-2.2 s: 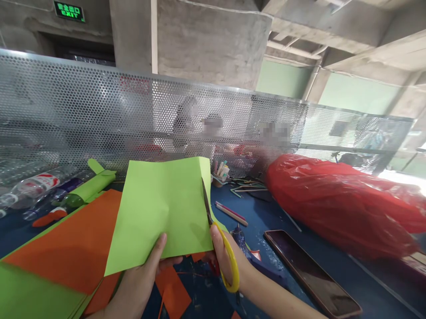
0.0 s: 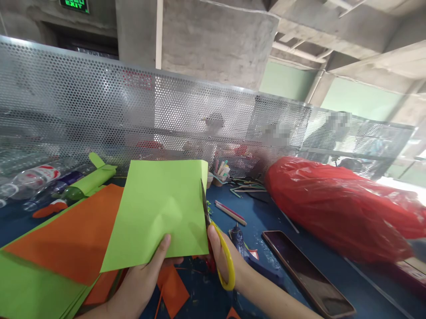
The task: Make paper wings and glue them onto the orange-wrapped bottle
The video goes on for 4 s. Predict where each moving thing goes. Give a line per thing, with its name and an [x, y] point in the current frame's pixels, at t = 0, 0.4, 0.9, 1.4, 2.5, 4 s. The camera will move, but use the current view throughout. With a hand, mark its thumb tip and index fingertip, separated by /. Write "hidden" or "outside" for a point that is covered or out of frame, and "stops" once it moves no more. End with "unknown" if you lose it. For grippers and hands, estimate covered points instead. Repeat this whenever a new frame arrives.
left hand: [172, 233]/[163, 221] [170, 234]/[164, 226] stops
right hand: [208, 222]/[193, 241] [208, 223]/[202, 248] [209, 223]/[202, 244] [208, 223]/[198, 243] [205, 223]/[200, 247] [210, 218]/[186, 226]

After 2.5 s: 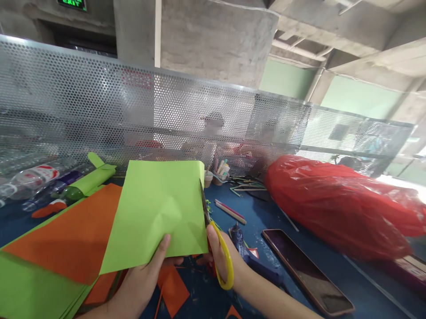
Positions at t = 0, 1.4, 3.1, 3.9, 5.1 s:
large light green paper sheet: [159, 212] [160, 213] [177, 220] [146, 255] [136, 260]
yellow and red handled scissors: [212, 233] [213, 231] [216, 236] [204, 244] [202, 248]
left hand: [168, 234]/[166, 230] [169, 235]/[164, 227] [177, 172]/[180, 177] [171, 185]/[176, 174] [173, 198]/[179, 183]
right hand: [205, 222]/[199, 246] [210, 217]/[186, 225] [212, 230]/[202, 260] [198, 242]/[195, 266] [195, 249]/[194, 270]

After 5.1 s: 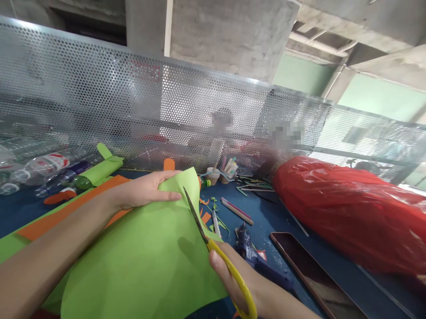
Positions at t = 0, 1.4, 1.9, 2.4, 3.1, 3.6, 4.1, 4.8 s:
large light green paper sheet: [146, 255] [147, 255] [146, 255] [140, 260] stops
left hand: [184, 195]/[189, 179] [183, 197]/[188, 179] [181, 196]/[186, 170] [178, 198]/[188, 179] [179, 205]/[193, 181] [180, 205]/[194, 180] [179, 207]/[194, 181] [179, 210]/[194, 183]
right hand: [208, 249]/[203, 269] [211, 255]/[193, 259] [210, 257]/[200, 268] [209, 250]/[206, 269] [212, 260]/[208, 276] [210, 257]/[202, 273] [210, 259]/[202, 273] [210, 260]/[205, 277]

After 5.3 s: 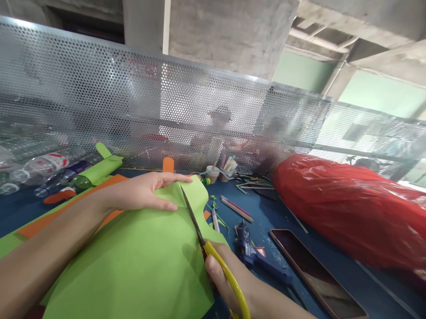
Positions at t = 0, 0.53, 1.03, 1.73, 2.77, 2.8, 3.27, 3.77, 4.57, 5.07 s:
large light green paper sheet: [138, 261] [139, 260] [140, 261] [130, 266] [127, 270] [127, 269] [128, 269] [126, 269] [133, 268] [132, 273]
left hand: [179, 208]/[194, 180] [179, 208]/[193, 180] [179, 207]/[193, 180] [176, 210]/[193, 183] [176, 217]/[197, 185] [177, 217]/[196, 186] [177, 218]/[197, 186] [177, 217]/[195, 185] [179, 209]/[195, 188] [181, 221]/[196, 193]
right hand: [206, 257]/[198, 270] [206, 258]/[198, 271] [206, 256]/[199, 269] [202, 263]/[201, 278] [205, 266]/[206, 278] [205, 266]/[205, 278] [206, 266]/[201, 284] unknown

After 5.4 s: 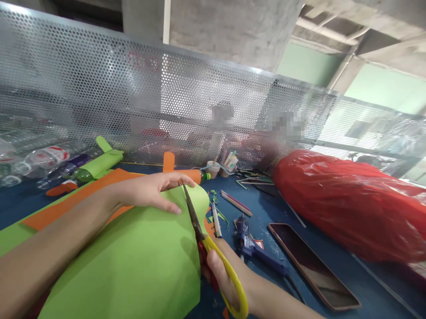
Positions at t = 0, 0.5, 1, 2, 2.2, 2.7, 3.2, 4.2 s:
large light green paper sheet: [136, 261] [137, 260] [136, 260] [99, 244] stops
yellow and red handled scissors: [206, 243] [206, 242] [205, 242] [217, 224] [214, 225] [203, 233] [212, 260] [200, 265]
light green paper strip: hidden hidden hidden [192, 206] [169, 215] [173, 189] [177, 245] [177, 233]
left hand: [183, 214]/[196, 187] [182, 212]/[195, 187] [183, 212]/[196, 186] [167, 188]/[173, 183] [155, 182]/[152, 187] [158, 170]/[164, 154] [175, 180]/[178, 172] [177, 211]/[174, 208]
right hand: [209, 251]/[202, 268] [208, 250]/[203, 267] [205, 248]/[203, 263] [212, 217]/[214, 243] [206, 225]/[218, 236] [207, 240]/[211, 234] [203, 238]/[209, 242] [191, 246]/[181, 244]

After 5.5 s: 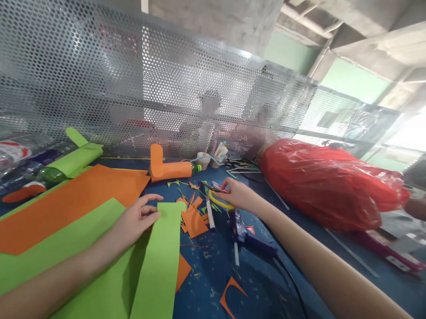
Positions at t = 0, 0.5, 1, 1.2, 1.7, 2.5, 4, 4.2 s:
yellow and red handled scissors: [218, 192] [214, 194] [210, 197] stops
light green paper strip: [160, 261] [160, 260] [161, 262] [161, 263] [172, 279] [199, 288] stops
white marker pen: [210, 213] [210, 213] [210, 213] [210, 213] [191, 204] [203, 222] [198, 244] [197, 248]
left hand: [166, 213]/[163, 200] [166, 213]/[163, 202] [167, 215]/[165, 204] [167, 216]/[164, 204] [171, 237]/[172, 219] [183, 256]/[183, 237] [187, 261]/[193, 272] [185, 263]/[190, 275]

